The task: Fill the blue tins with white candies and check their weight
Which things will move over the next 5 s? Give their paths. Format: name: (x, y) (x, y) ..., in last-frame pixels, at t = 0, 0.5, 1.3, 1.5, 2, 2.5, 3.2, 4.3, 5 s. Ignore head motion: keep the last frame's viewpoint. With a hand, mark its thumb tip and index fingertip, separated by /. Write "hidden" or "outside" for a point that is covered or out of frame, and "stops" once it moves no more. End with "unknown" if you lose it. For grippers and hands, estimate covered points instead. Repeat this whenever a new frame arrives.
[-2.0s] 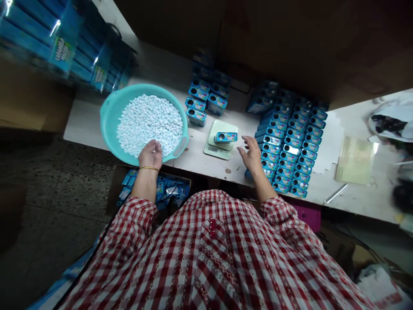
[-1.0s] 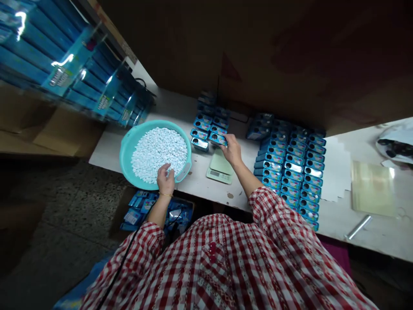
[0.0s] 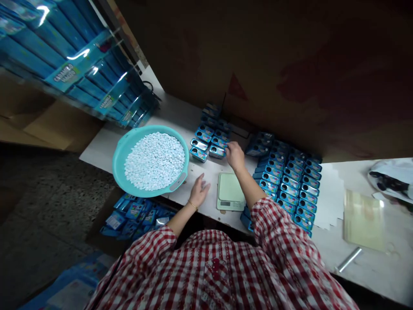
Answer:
blue candy tin: (217, 152) (217, 152) (213, 167) (213, 168) (219, 170) (216, 158) (218, 147) stops
teal basin of white candies: (151, 162) (151, 162) (151, 162) (151, 162) (151, 162) (151, 162) (151, 162) (154, 182) (156, 184)
left hand: (211, 185)/(206, 175) (198, 182)/(198, 178) (199, 162)/(206, 162) (199, 164)/(206, 164) (203, 164)/(209, 164) (194, 175)/(195, 174) (159, 169)/(155, 162) (161, 212)/(157, 203) (207, 217)/(208, 214)
right hand: (227, 150)/(224, 145) (221, 146)/(221, 142) (215, 175)/(211, 169) (216, 177)/(213, 171) (223, 178)/(221, 168) (217, 163)/(217, 153) (231, 182)/(230, 174) (256, 232)/(254, 225) (211, 306)/(198, 291)

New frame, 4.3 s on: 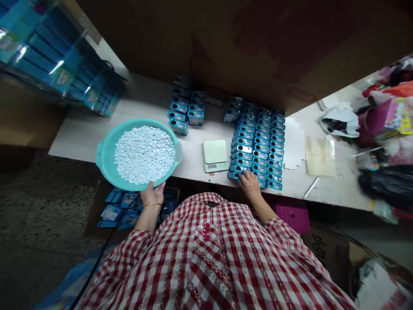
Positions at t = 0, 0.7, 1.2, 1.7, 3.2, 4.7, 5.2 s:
left hand: (153, 180)/(148, 174) (192, 164)/(193, 162) (191, 142)/(194, 140) (191, 143)/(192, 139) (166, 194)/(168, 194) unknown
right hand: (240, 180)/(238, 176) (202, 208)/(191, 203) unknown

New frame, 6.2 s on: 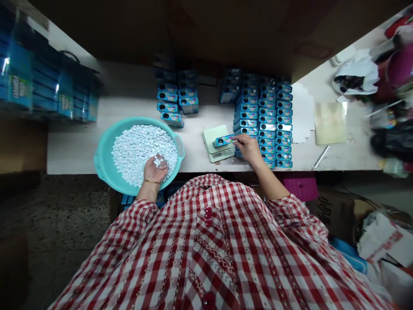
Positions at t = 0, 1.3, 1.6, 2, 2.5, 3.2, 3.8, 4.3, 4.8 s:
handful of white candies: (159, 162) (155, 162) (157, 161) (163, 162) (182, 166) (197, 159) (200, 152) (190, 170) (191, 167)
left hand: (157, 156)/(157, 156) (154, 154)/(154, 157) (154, 154)/(154, 157) (162, 156)/(163, 156) (181, 159)/(186, 155) (198, 153)/(202, 149) (202, 146)/(206, 142) (192, 163)/(195, 158) (193, 161)/(199, 157)
right hand: (234, 141)/(229, 140) (233, 161)/(228, 160) (233, 144)/(228, 142) (225, 145)/(220, 143) (187, 165)/(184, 164) (203, 159)/(198, 155) (222, 144)/(216, 139) (197, 172)/(193, 171) (217, 150)/(213, 150)

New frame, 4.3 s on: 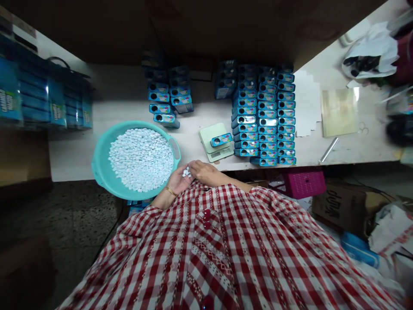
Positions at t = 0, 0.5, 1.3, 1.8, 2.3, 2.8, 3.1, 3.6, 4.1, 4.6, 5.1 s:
blue candy tin: (221, 140) (221, 140) (209, 132) (182, 111) stops
blue candy tin: hidden hidden hidden (221, 92) (211, 124) (214, 135) stops
handful of white candies: (187, 173) (188, 170) (177, 164) (172, 165) (174, 162) (183, 164) (182, 169) (190, 156) (194, 150) (191, 155) hidden
left hand: (188, 166)/(192, 161) (190, 163)/(196, 159) (178, 158)/(179, 157) (173, 160)/(174, 158) (174, 157)/(177, 154) (181, 157)/(191, 151) (181, 161)/(188, 157) (188, 150)/(190, 148) (195, 144)/(197, 139) (190, 150)/(193, 145) (187, 163)/(194, 160)
right hand: (194, 174)/(190, 173) (213, 152)/(209, 152) (211, 135)/(209, 126) (216, 97)/(214, 92) (218, 123)/(216, 124) (186, 167)/(181, 163) (185, 168)/(181, 166) (193, 155)/(189, 153) (211, 138)/(206, 136) (213, 137)/(208, 136) (190, 173)/(188, 173)

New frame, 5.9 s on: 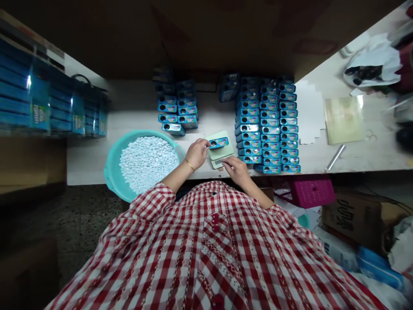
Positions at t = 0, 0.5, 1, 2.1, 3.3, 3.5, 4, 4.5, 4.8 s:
blue candy tin: (218, 143) (218, 143) (218, 143) (218, 143) (218, 143) (217, 143) (213, 145) (186, 127) (188, 128)
handful of white candies: hidden hidden hidden hidden (177, 162) (189, 159) (187, 159) (168, 168) (169, 167)
left hand: (209, 149)/(210, 147) (212, 145)/(215, 143) (173, 160)/(169, 156) (163, 156)/(166, 153) (178, 153)/(178, 155) (187, 151)/(189, 151) (187, 151)/(188, 152) (169, 161)/(169, 160) (169, 162)/(170, 160)

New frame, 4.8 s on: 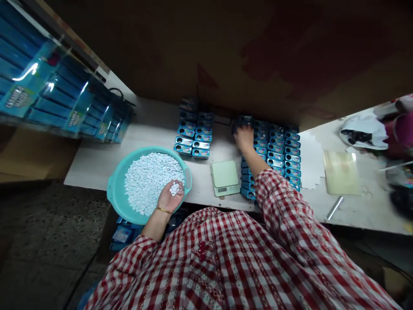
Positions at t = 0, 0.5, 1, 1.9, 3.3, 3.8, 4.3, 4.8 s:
blue candy tin: (238, 130) (229, 156) (226, 175) stops
handful of white candies: (174, 189) (181, 186) (182, 185) (187, 188) (189, 195) (189, 199) (195, 193) (191, 196)
left hand: (175, 182)/(177, 182) (181, 179)/(183, 179) (183, 178)/(187, 176) (188, 179)/(193, 177) (192, 187)/(199, 182) (192, 191)/(199, 187) (197, 184)/(204, 183) (192, 187)/(193, 187)
right hand: (233, 135)/(232, 129) (233, 158)/(230, 158) (189, 190)/(185, 184) (192, 187)/(188, 184) (195, 197)/(192, 192) (196, 201)/(192, 198) (219, 177)/(215, 176) (204, 189)/(201, 186)

